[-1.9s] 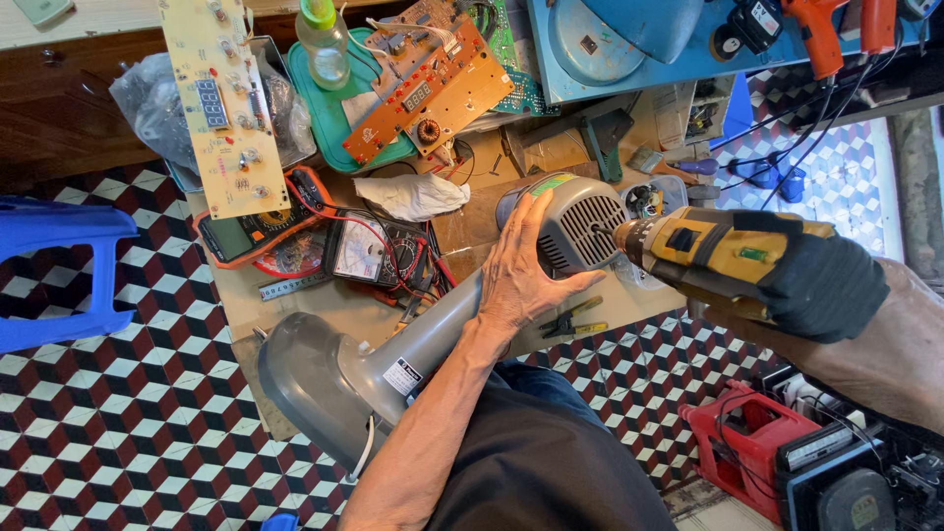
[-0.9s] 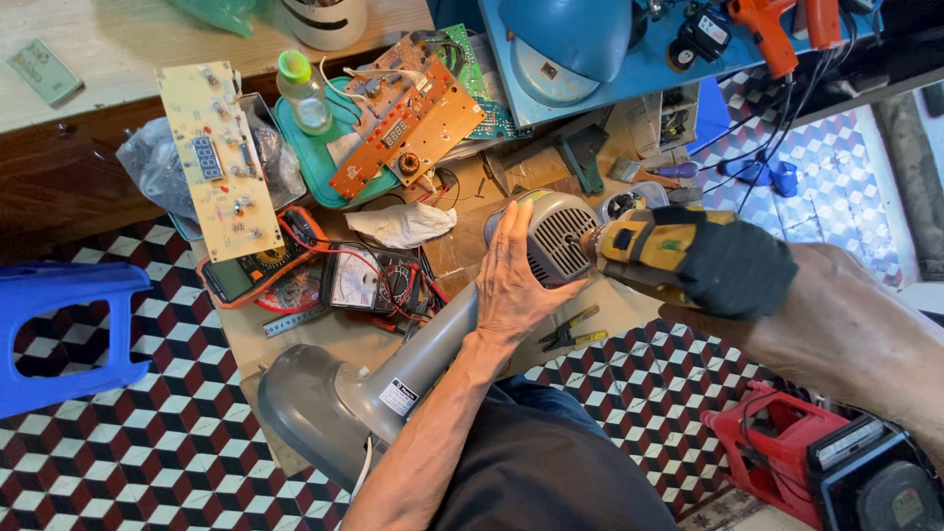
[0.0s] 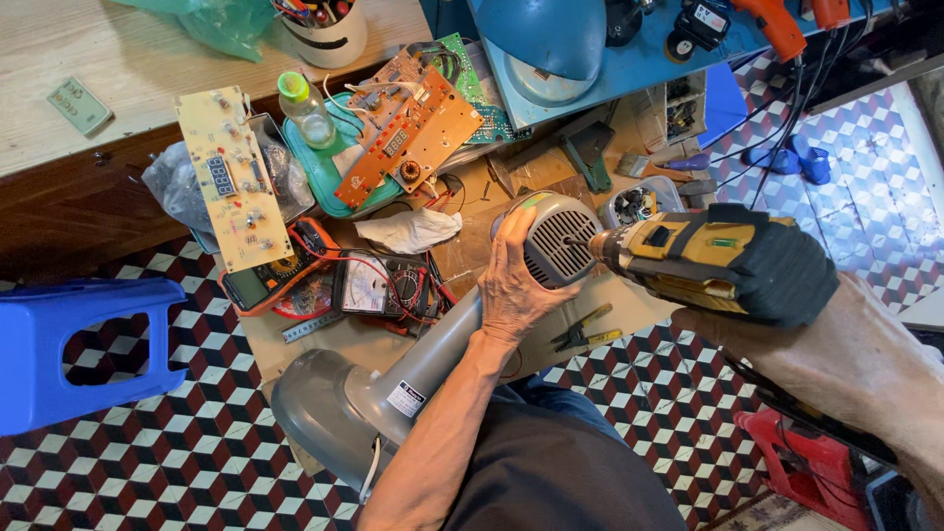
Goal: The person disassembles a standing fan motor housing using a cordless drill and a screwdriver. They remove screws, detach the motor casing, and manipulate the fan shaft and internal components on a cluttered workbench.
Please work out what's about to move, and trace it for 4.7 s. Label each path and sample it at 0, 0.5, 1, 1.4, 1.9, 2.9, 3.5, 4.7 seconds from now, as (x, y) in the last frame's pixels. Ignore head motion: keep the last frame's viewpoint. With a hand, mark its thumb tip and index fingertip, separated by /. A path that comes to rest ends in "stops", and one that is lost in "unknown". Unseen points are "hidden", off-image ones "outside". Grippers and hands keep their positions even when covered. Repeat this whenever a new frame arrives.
gray electric fan body: (443, 342) (446, 339) (447, 335) (519, 296) (512, 296) (451, 311) (462, 291) (323, 454)
yellow and black cordless drill: (715, 265) (672, 278) (664, 275) (780, 339) (756, 372) (663, 245) (664, 232) (664, 232)
left hand: (584, 281)/(531, 210) (586, 279)/(532, 210) (582, 273)/(529, 209) (563, 312)/(510, 233) (553, 297)/(522, 221) (497, 271)/(488, 236) (471, 313)/(449, 290) (377, 374)/(338, 370)
right hand: (682, 323)/(660, 260) (694, 321)/(672, 233) (678, 312)/(648, 223) (761, 406)/(772, 355) (756, 349)/(749, 337) (676, 247)/(679, 247) (563, 188)/(548, 190) (264, 480)/(226, 432)

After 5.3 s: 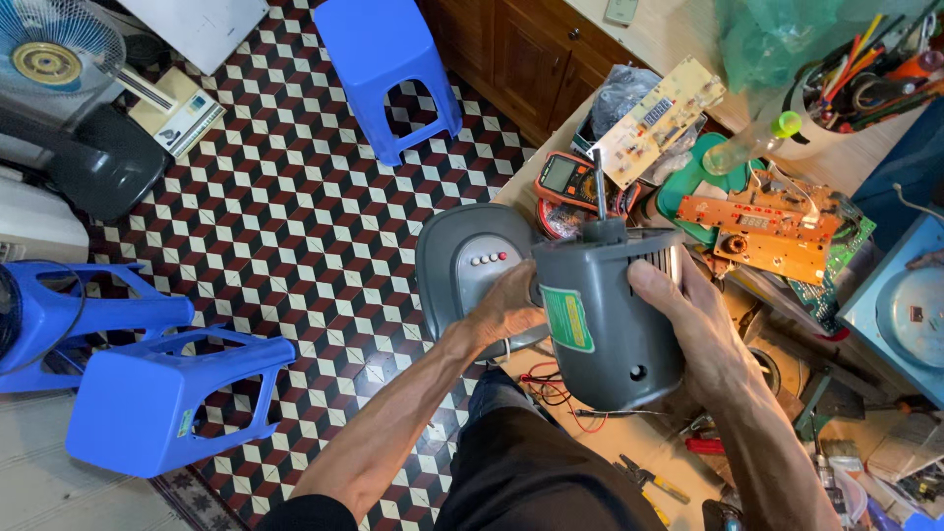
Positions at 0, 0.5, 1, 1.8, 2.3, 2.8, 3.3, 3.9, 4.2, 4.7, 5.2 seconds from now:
gray electric fan body: (568, 302) (565, 297) (571, 301) (446, 292) (647, 338) (782, 386) (684, 329) outside (493, 366) (783, 395) (772, 328)
round open tin can: (760, 372) (760, 372) (742, 382) (723, 393) (732, 441) (729, 458) (799, 473) (788, 473) stops
left hand: (570, 319)/(562, 268) (581, 328)/(582, 278) (572, 338)/(572, 301) (511, 365)/(513, 344) (639, 390)/(646, 385) (778, 420)/(778, 404) (683, 427)/(678, 403) (347, 516)/(272, 446) (528, 392)/(489, 348) (804, 428)/(780, 385) (786, 368)/(766, 336)
right hand: (643, 273)/(631, 254) (602, 245)/(609, 246) (613, 249)/(617, 237) (736, 423)/(737, 421) (771, 468)/(757, 460) (768, 488)/(761, 487) (788, 463)/(768, 441) (526, 484)/(524, 497) outside outside (711, 506)/(710, 483)

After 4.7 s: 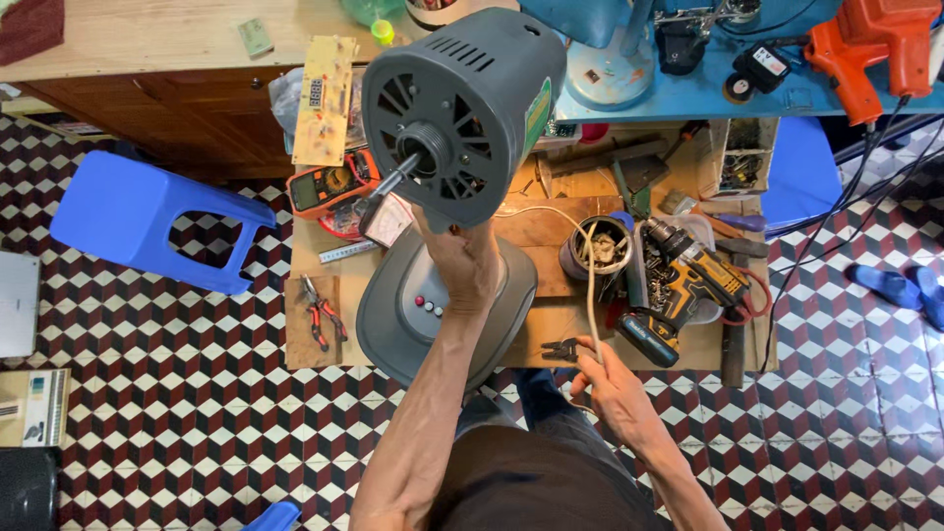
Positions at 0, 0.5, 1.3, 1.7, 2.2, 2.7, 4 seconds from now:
gray electric fan body: (454, 192) (471, 154) (546, 167) (540, 180) (551, 180) (540, 198) (490, 186)
black analog multimeter: (386, 221) (386, 221) (386, 221) (386, 221) (387, 214) (374, 241) (349, 277)
left hand: (484, 201)/(451, 188) (505, 173)/(477, 163) (563, 189)/(530, 166) (519, 224)/(499, 183) (401, 224)/(384, 234) (379, 249)/(366, 250) (494, 212)/(528, 219)
right hand: (587, 358)/(581, 339) (565, 310)/(564, 296) (567, 274)/(583, 244) (539, 238)/(537, 226) (509, 207)/(532, 190) (519, 217)/(539, 194) (536, 333)/(551, 308)

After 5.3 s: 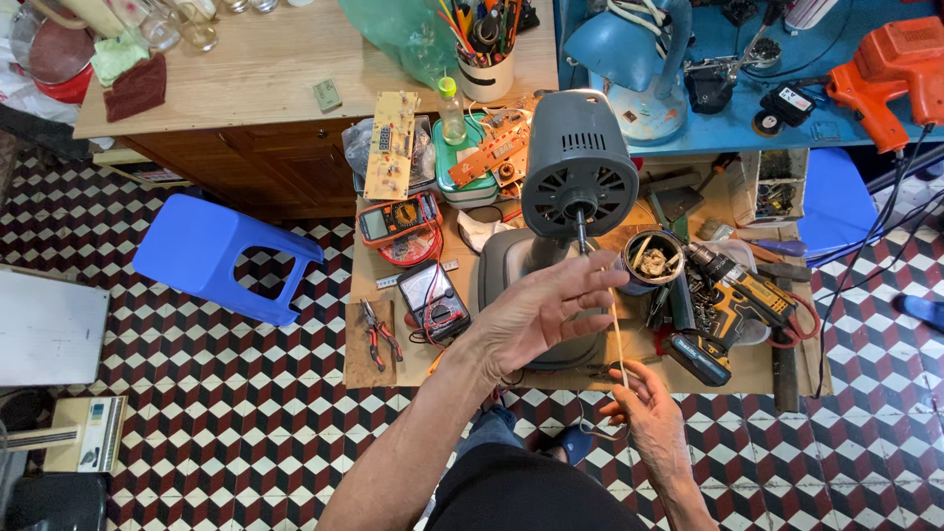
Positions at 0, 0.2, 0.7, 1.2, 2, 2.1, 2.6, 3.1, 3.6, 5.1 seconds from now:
left hand: (582, 265)/(610, 260) (569, 252)/(598, 251) (566, 246)/(596, 258) (575, 245)/(589, 257) (581, 242)/(598, 258) (591, 239)/(594, 266) (571, 257)/(605, 254) (575, 253)/(589, 259) (577, 251)/(586, 256) (569, 281)/(585, 292)
right hand: (619, 386)/(625, 363) (622, 387)/(628, 363) (628, 384)/(632, 361) (643, 379)/(643, 354) (653, 377)/(650, 354) (656, 377)/(653, 355) (652, 372)/(647, 351) (651, 373)/(646, 352) (649, 372)/(645, 351) (614, 391)/(621, 369)

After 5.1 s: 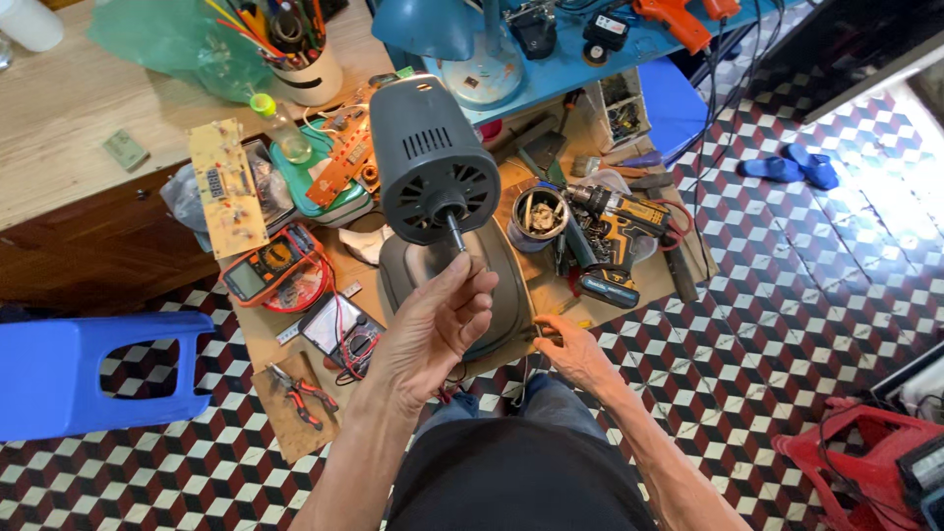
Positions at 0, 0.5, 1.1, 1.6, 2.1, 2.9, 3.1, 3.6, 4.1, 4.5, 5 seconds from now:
gray electric fan body: (445, 214) (458, 204) (472, 160) (481, 167) (480, 164) (465, 168) (464, 166) (459, 169) (462, 170) (459, 170) (468, 173)
yellow and black cordless drill: (615, 236) (615, 236) (615, 236) (615, 236) (615, 236) (666, 204) (673, 195) (669, 203) (652, 176) stops
left hand: (455, 262)/(476, 266) (438, 280)/(451, 290) (458, 232)/(441, 232) (470, 229)/(470, 243) (469, 221)/(482, 238) (443, 247)/(458, 260) (445, 248)/(458, 260) (441, 254)/(449, 264) (438, 256)/(449, 260) (438, 257)/(449, 264) (453, 272)/(472, 277)
right hand: (541, 338)/(541, 315) (682, 248)/(677, 246) (626, 158)/(618, 158) (569, 319)/(561, 313) (630, 230)/(635, 233) (651, 230)/(660, 225) (657, 215)/(664, 218) (666, 219)/(669, 223) (654, 194)/(658, 189) (651, 189)/(651, 188) (565, 274)/(579, 266)

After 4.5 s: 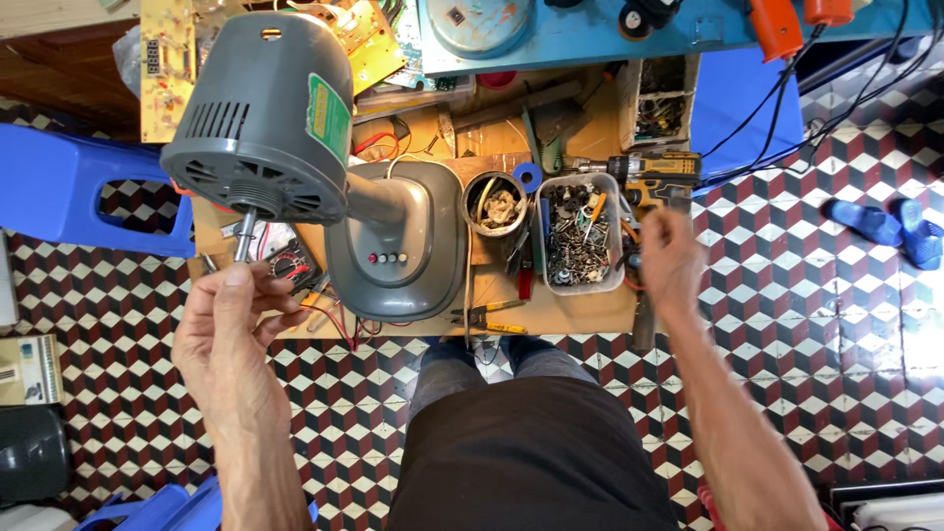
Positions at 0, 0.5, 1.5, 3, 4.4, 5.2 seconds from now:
gray electric fan body: (317, 170) (323, 178) (342, 203) (277, 147) (262, 157) (262, 162)
long dark green hand tool: (535, 243) (542, 248) hidden (167, 206) (413, 180) (421, 198)
left hand: (234, 274)/(261, 280) (254, 292)/(284, 301) (287, 285)/(319, 289) (378, 147)/(176, 102) (281, 213)/(330, 212) (275, 209)/(310, 222)
right hand: (641, 228)/(647, 224) (520, 279)/(543, 274) (556, 299)/(561, 301) (262, 193)/(290, 185) (472, 177)/(464, 184) (475, 197)/(465, 206)

